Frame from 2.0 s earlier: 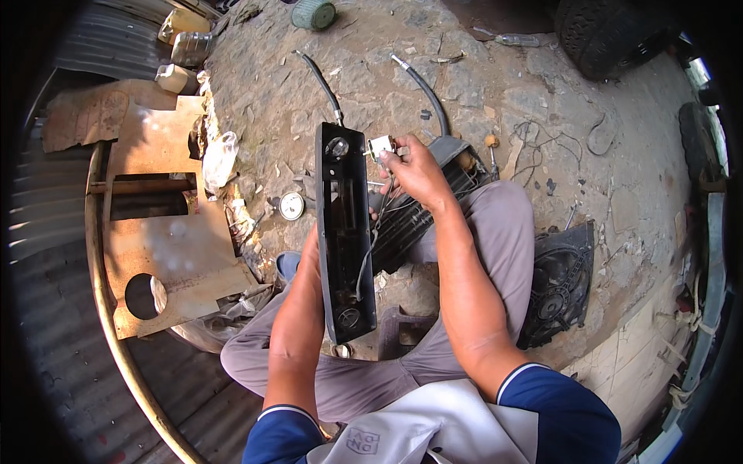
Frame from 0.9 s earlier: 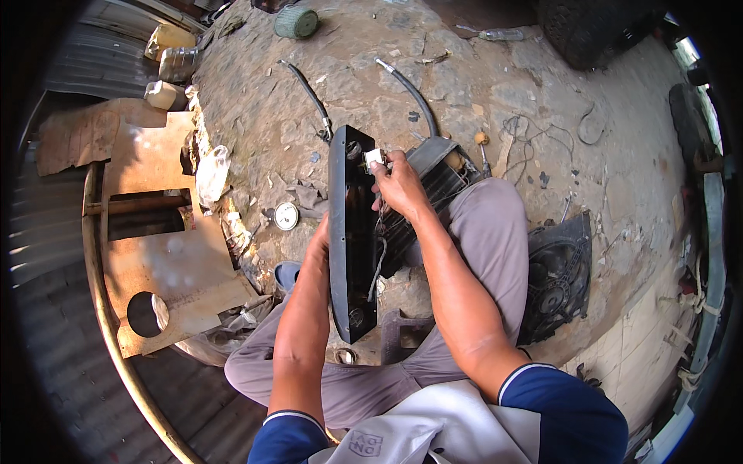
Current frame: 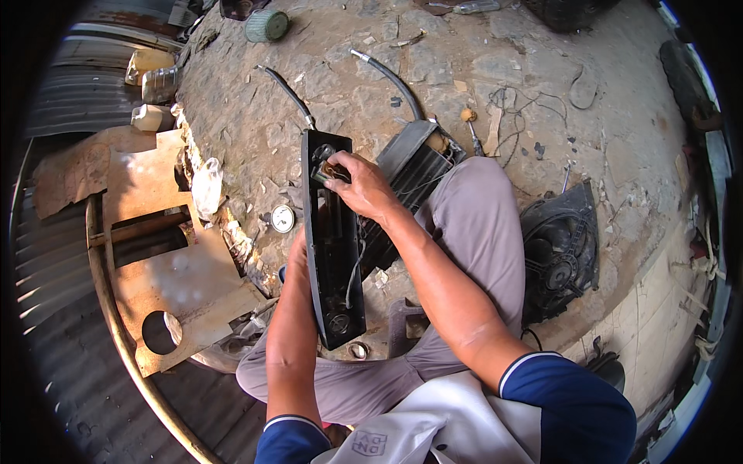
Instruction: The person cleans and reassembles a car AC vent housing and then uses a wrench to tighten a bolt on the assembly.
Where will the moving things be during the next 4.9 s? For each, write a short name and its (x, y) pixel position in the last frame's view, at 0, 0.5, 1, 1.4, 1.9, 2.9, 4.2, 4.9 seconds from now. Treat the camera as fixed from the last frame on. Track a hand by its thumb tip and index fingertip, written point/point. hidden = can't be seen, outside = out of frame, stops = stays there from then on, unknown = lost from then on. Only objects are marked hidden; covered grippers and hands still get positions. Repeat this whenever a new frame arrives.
black AC vent housing panel: (333, 240) (333, 245) (333, 242) (331, 248) (327, 253) (332, 251) (326, 254) (328, 261)
small metal thermostat switch with wires: (329, 173) (328, 172) (336, 172) (335, 174) (331, 182) (330, 178) (323, 188) (325, 195)
left hand: (325, 205)/(341, 208) (328, 209)/(343, 211) (331, 206)/(348, 212) (329, 210)/(346, 217) (329, 220)/(346, 224) (333, 220)/(347, 224) (296, 193)/(335, 202) (295, 198)/(334, 209)
right hand: (328, 182)/(332, 162) (338, 185)/(330, 166) (352, 174)/(344, 171) (352, 179)/(345, 174) (344, 183)/(338, 179) (345, 181)/(338, 176) (329, 192)/(332, 185) (335, 202)/(335, 193)

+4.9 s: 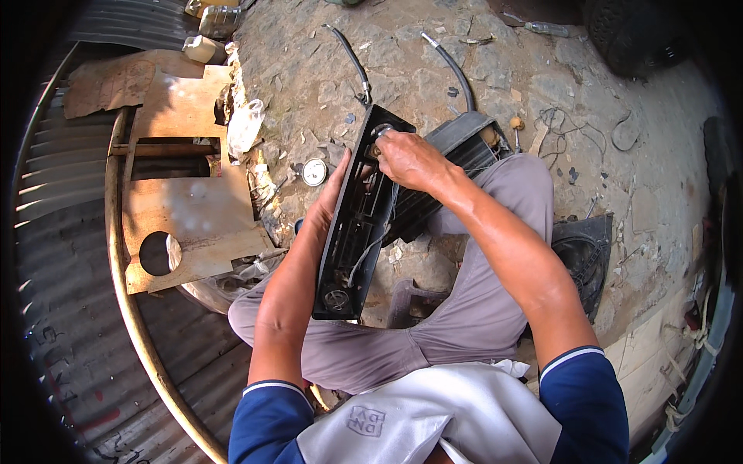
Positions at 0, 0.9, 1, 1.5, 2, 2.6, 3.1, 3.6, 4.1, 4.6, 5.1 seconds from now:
black AC vent housing panel: (360, 216) (366, 216) (367, 217) (365, 218) (377, 212) (367, 218) (371, 214) (375, 211) (371, 217) (370, 214) (380, 204)
small metal thermostat switch with wires: (376, 151) (385, 153) (385, 154) (379, 156) (385, 150) (386, 148) (395, 137) (397, 144) (391, 155) (392, 146) (382, 147)
left hand: (346, 146)/(379, 167) (351, 156)/(381, 174) (352, 155)/(384, 173) (347, 161)/(384, 179) (358, 160)/(384, 169) (359, 154)/(381, 170) (360, 153)/(387, 171) (364, 160)/(390, 173) (365, 161)/(388, 177) (367, 155)/(386, 166) (361, 161)/(379, 167)
right hand: (384, 159)/(386, 152) (396, 158)/(398, 154) (395, 160)/(395, 153) (388, 164)/(392, 154) (393, 159)/(397, 147) (392, 157)/(397, 146) (405, 148)/(411, 137) (404, 157)/(409, 144) (402, 161)/(403, 151) (397, 153)/(403, 141) (390, 152)/(394, 142)

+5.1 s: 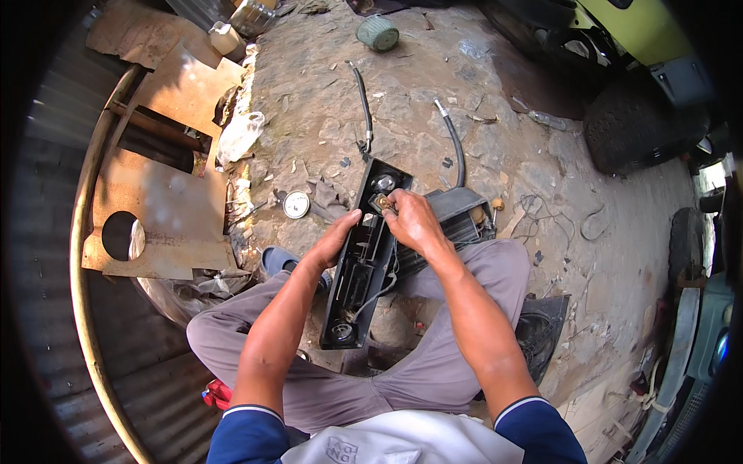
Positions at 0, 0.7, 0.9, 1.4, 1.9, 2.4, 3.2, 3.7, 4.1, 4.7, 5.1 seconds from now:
right hand: (387, 210)/(394, 201) (389, 214)/(391, 209) (392, 216)/(394, 207) (389, 217)/(395, 208) (393, 208)/(396, 203) (398, 218)/(391, 224) (397, 220)/(400, 227) (402, 213)/(400, 230) (401, 215)/(401, 235) (398, 211)/(398, 231) (399, 222)/(407, 229)

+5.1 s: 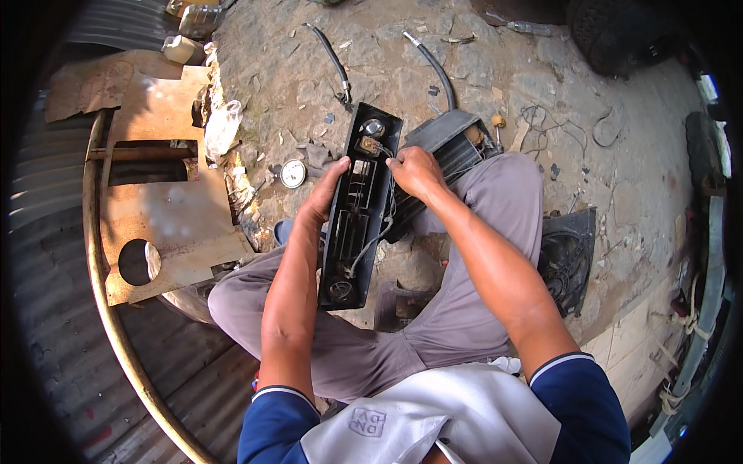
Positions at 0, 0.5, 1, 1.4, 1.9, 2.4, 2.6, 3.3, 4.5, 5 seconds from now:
small metal thermostat switch with wires: (370, 146) (372, 148) (381, 144) (377, 148) (372, 135) (390, 126) (391, 129) (380, 144) (375, 157) (379, 160)
right hand: (388, 161)/(400, 167) (376, 157)/(380, 145) (384, 151)/(390, 141) (385, 154)/(389, 143) (389, 148)/(391, 131) (397, 130)/(401, 110) (397, 124)/(395, 110) (402, 157)/(376, 135) (373, 164)/(390, 153) (391, 165)/(393, 151)

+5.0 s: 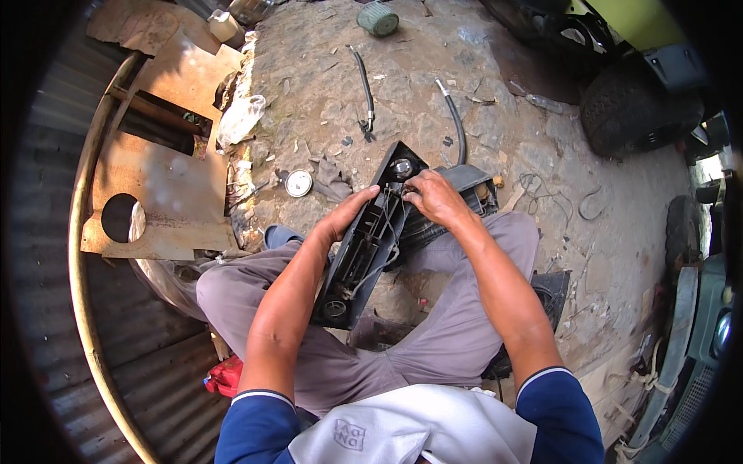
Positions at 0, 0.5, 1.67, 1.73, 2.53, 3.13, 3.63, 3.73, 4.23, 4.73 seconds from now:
black AC vent housing panel: (367, 238) (367, 239) (367, 241) (366, 242) (367, 242) (389, 251) (412, 244) (415, 242) (416, 228) (419, 229)
left hand: (376, 187)/(385, 201) (375, 187)/(387, 206) (377, 190)/(387, 210) (375, 190)/(386, 209) (375, 191)/(387, 210) (413, 227)/(384, 195) (442, 236)/(393, 198) (444, 235)/(398, 198) (441, 196)/(393, 171) (441, 214)/(396, 175)
right hand: (407, 197)/(412, 185) (404, 194)/(414, 190) (399, 196)/(410, 191) (398, 195)/(409, 191) (400, 195)/(412, 191) (424, 207)/(420, 200) (449, 210)/(440, 203) (448, 206)/(440, 199) (451, 153)/(425, 157) (424, 165)/(420, 169)

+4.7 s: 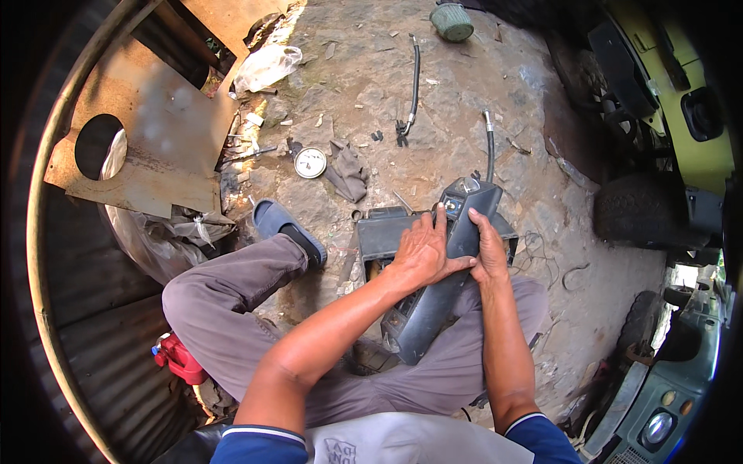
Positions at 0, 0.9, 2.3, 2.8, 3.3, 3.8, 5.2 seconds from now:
black AC vent housing panel: (441, 273) (440, 271) (445, 255) (444, 261) (444, 259) (441, 260) (430, 266)
small metal nut: hidden hidden hidden hidden hidden (309, 163) (431, 198)
left hand: (468, 266)/(435, 207) (355, 179)/(351, 180) (306, 169)/(303, 168) (298, 169)/(296, 167) (305, 170)/(299, 172) (322, 166)/(318, 170) (432, 198)/(425, 194)
right hand: (472, 212)/(461, 211) (475, 208)/(464, 213) (473, 212)/(464, 213) (473, 210)/(463, 213) (476, 213)/(465, 217) (470, 213)/(461, 217) (457, 202)/(448, 210)

